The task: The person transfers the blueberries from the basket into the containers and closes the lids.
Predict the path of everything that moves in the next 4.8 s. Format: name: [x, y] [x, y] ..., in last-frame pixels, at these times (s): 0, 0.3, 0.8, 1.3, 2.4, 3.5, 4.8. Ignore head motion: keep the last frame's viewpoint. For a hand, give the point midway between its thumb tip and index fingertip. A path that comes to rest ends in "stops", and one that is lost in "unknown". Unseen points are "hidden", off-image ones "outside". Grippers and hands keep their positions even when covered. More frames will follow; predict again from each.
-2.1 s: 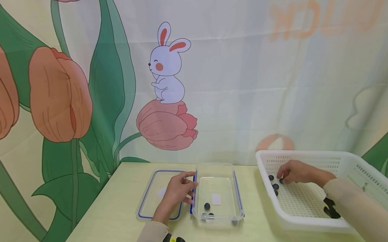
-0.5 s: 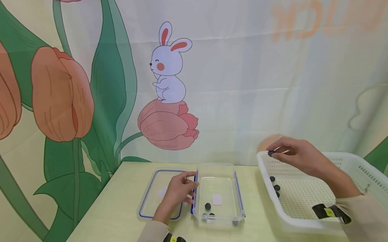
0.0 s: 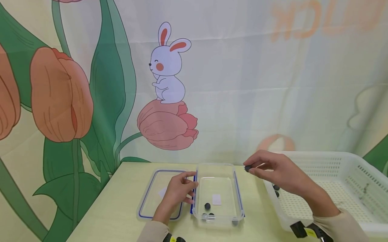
blueberry: [248, 168] [231, 183] [220, 206] [221, 210] [223, 217] stops
right hand: [243, 165] [228, 180] [217, 200] [217, 204] [225, 189] [258, 160] [271, 181]

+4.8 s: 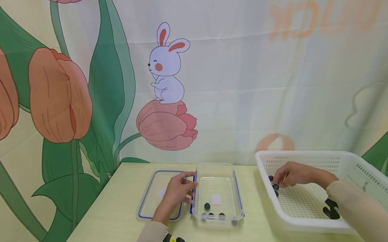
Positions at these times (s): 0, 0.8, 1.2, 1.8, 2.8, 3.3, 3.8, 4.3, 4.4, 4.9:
blueberry: [276, 187] [279, 188] [277, 173] [269, 159] [237, 180] [225, 197] [221, 210] [215, 222] stops
right hand: [270, 180] [271, 181] [269, 170] [262, 156] [234, 176] [221, 191] [216, 203] [216, 203] [217, 201] [234, 179]

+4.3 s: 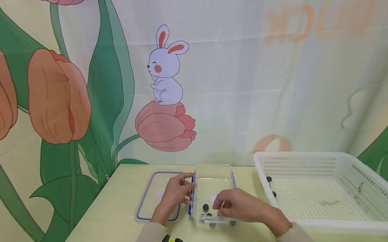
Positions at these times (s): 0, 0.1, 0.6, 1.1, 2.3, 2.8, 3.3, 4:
blueberry: [274, 194] [274, 194] [274, 194] [274, 194] [274, 194] [274, 194] [279, 195] [275, 166]
right hand: [215, 204] [216, 201] [232, 179] [255, 162] [270, 180] [270, 187] [271, 189] [267, 163]

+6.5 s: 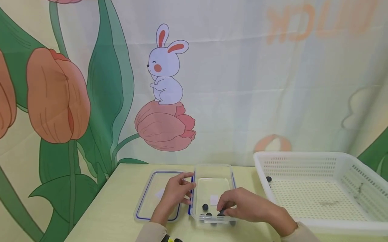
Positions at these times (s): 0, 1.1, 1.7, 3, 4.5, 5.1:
blueberry: [223, 212] [225, 224] stops
blueberry: hidden hidden hidden hidden [272, 168] [258, 162]
right hand: [219, 206] [239, 181] [256, 163] [267, 181] [264, 165] [252, 159]

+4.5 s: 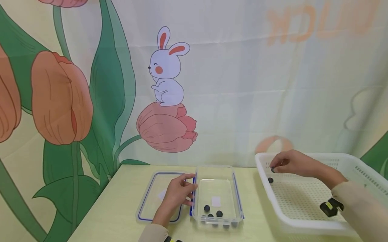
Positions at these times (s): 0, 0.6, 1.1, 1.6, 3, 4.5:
blueberry: [274, 169] [259, 163] [236, 177] [221, 206] [220, 224] [220, 224]
right hand: [266, 166] [254, 161] [233, 175] [217, 200] [226, 191] [270, 168]

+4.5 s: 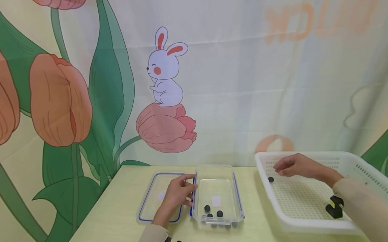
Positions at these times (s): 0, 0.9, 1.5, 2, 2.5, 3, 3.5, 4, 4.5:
blueberry: [271, 179] [275, 183] [272, 173] [265, 156] [254, 156] [236, 168] [215, 192] [214, 201] [212, 212]
right hand: [270, 167] [268, 178] [266, 169] [261, 155] [250, 154] [233, 165] [214, 188] [212, 196] [212, 194]

